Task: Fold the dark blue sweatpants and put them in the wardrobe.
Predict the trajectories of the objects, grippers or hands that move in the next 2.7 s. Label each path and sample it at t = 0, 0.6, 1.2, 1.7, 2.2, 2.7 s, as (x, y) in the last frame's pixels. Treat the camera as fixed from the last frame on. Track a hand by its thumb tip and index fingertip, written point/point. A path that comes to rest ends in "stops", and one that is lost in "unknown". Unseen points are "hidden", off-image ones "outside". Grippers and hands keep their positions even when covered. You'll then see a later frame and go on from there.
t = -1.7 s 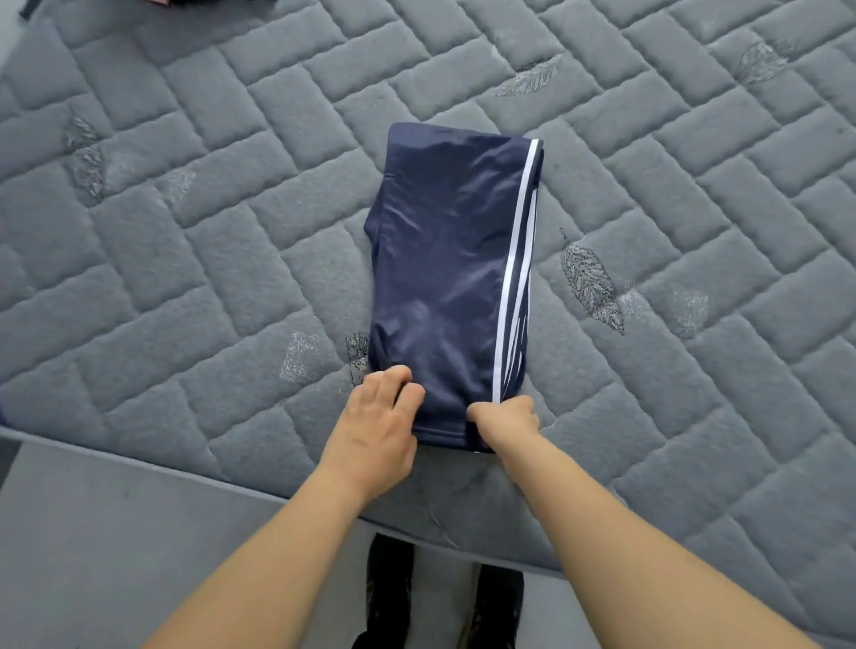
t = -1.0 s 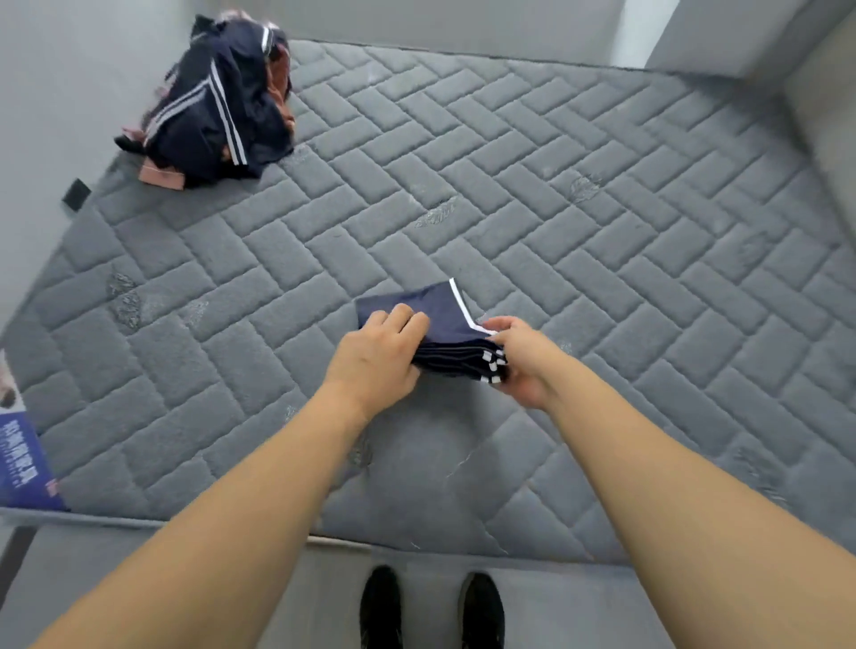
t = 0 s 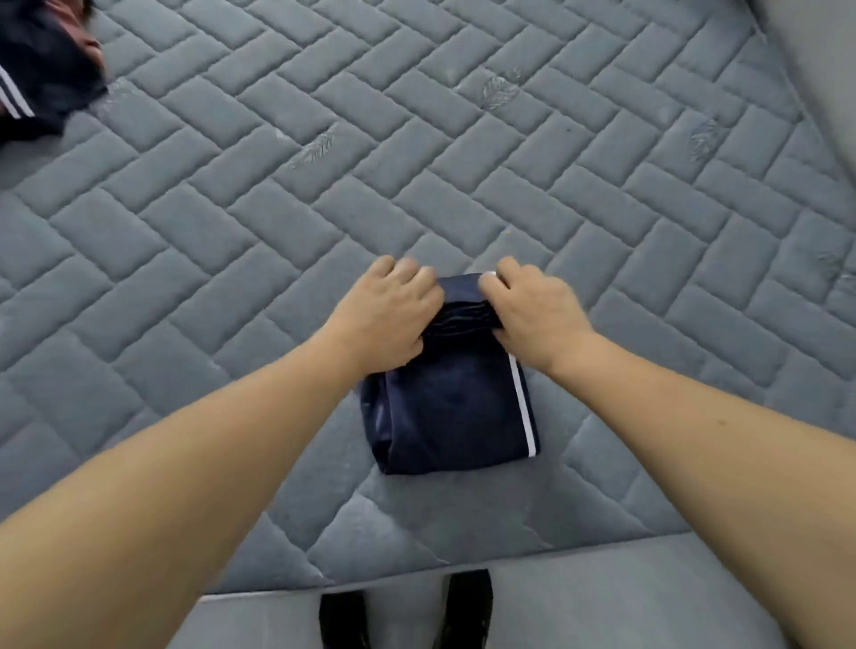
dark blue sweatpants with white stripes: (452, 381) (440, 374) outside hidden hidden hidden
left hand: (410, 336)/(415, 307) (419, 430)/(441, 408) outside unknown
right hand: (504, 326)/(498, 296) (499, 449)/(492, 422) unknown

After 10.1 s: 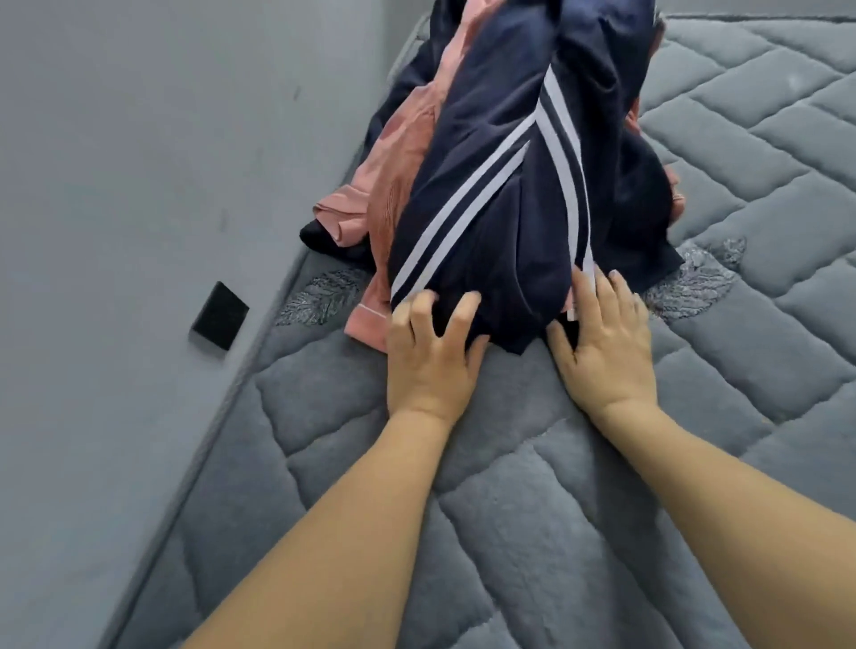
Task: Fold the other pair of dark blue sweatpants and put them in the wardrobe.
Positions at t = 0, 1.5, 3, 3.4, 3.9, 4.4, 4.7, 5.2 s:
dark blue sweatpants with white stripes: (515, 187) (754, 469) outside hidden hidden hidden hidden outside
left hand: (478, 332)/(465, 287) outside unknown
right hand: (551, 321)/(574, 268) outside unknown

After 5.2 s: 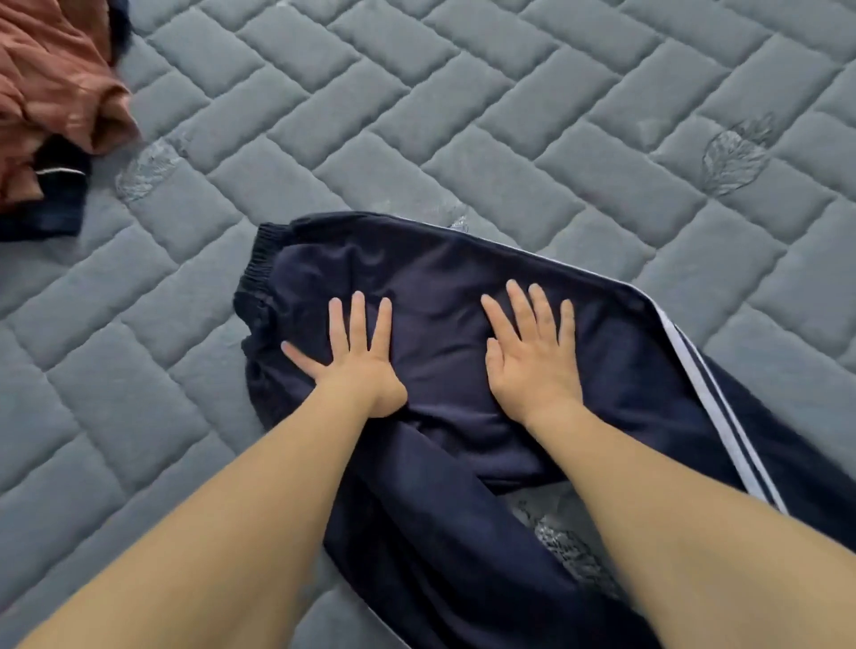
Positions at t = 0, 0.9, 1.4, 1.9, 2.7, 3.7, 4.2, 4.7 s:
dark blue sweatpants with white stripes: (495, 422) (453, 409) (466, 434) (455, 449) (457, 425) (568, 506) (717, 443) (661, 412)
left hand: (375, 383)/(379, 297) (301, 353)/(287, 358) (284, 343)/(302, 347) (102, 456)/(77, 480) (254, 473)/(235, 378) (718, 471)/(747, 432) outside/(852, 306) (806, 377)/(731, 336)
right hand: (495, 342)/(492, 298) (493, 348)/(496, 301) (494, 348)/(496, 303) (350, 359)/(350, 318) (349, 366)/(342, 320) outside outside outside

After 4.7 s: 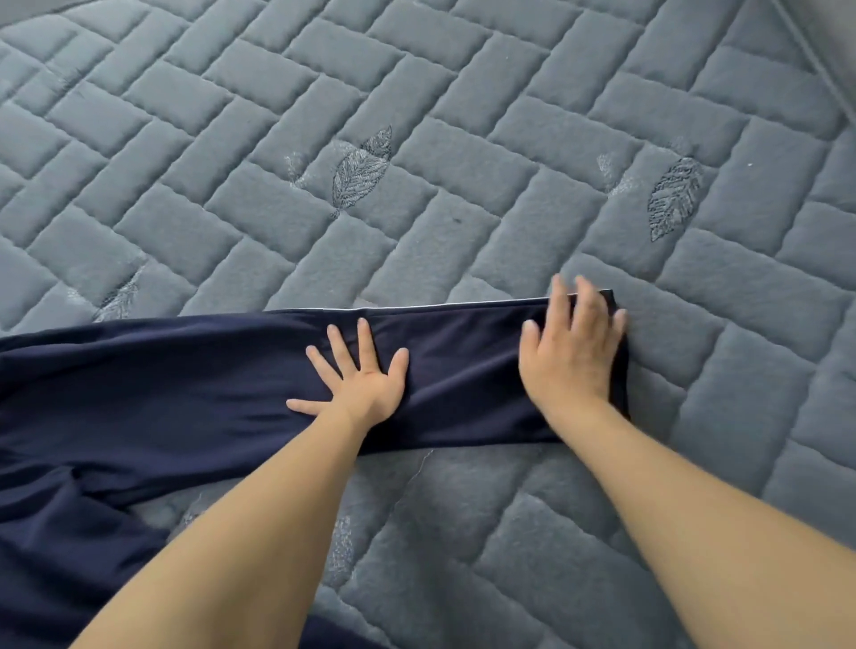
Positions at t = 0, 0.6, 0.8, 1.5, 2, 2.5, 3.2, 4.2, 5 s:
dark blue sweatpants with white stripes: (201, 408) (195, 406) (206, 417) (197, 485) (171, 538) (186, 570) outside (243, 547) (245, 569)
left hand: (402, 347)/(363, 322) (405, 342)/(365, 318) (408, 342)/(367, 318) (413, 495)/(419, 473) outside outside outside outside/(425, 604) outside
right hand: (531, 327)/(562, 283) (471, 401)/(511, 341) (492, 406)/(571, 352) (571, 549)/(574, 512) outside outside outside (583, 624)/(601, 586) (620, 606)/(612, 597)

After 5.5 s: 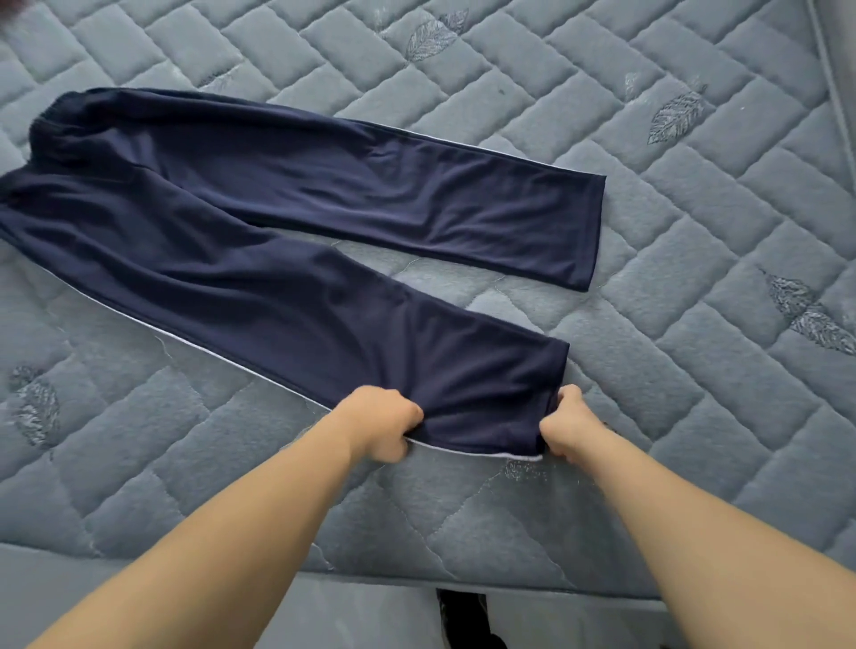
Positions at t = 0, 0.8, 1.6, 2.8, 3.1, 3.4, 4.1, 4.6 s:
dark blue sweatpants with white stripes: (294, 254) (301, 239) (215, 220) (331, 202) (340, 199) (335, 213) (291, 193) (311, 187)
left hand: (399, 435)/(399, 428) (126, 303)/(127, 276) (2, 243)/(16, 252) (173, 133)/(163, 133) (223, 133)/(230, 90) (279, 178)/(297, 143) (391, 177)/(393, 180) (380, 142)/(385, 136)
right hand: (550, 424)/(550, 407) (215, 326)/(235, 291) (135, 319)/(135, 320) (298, 178)/(314, 183) (317, 137)/(344, 144) (331, 172)/(359, 175) (494, 264)/(494, 261) (585, 172)/(586, 178)

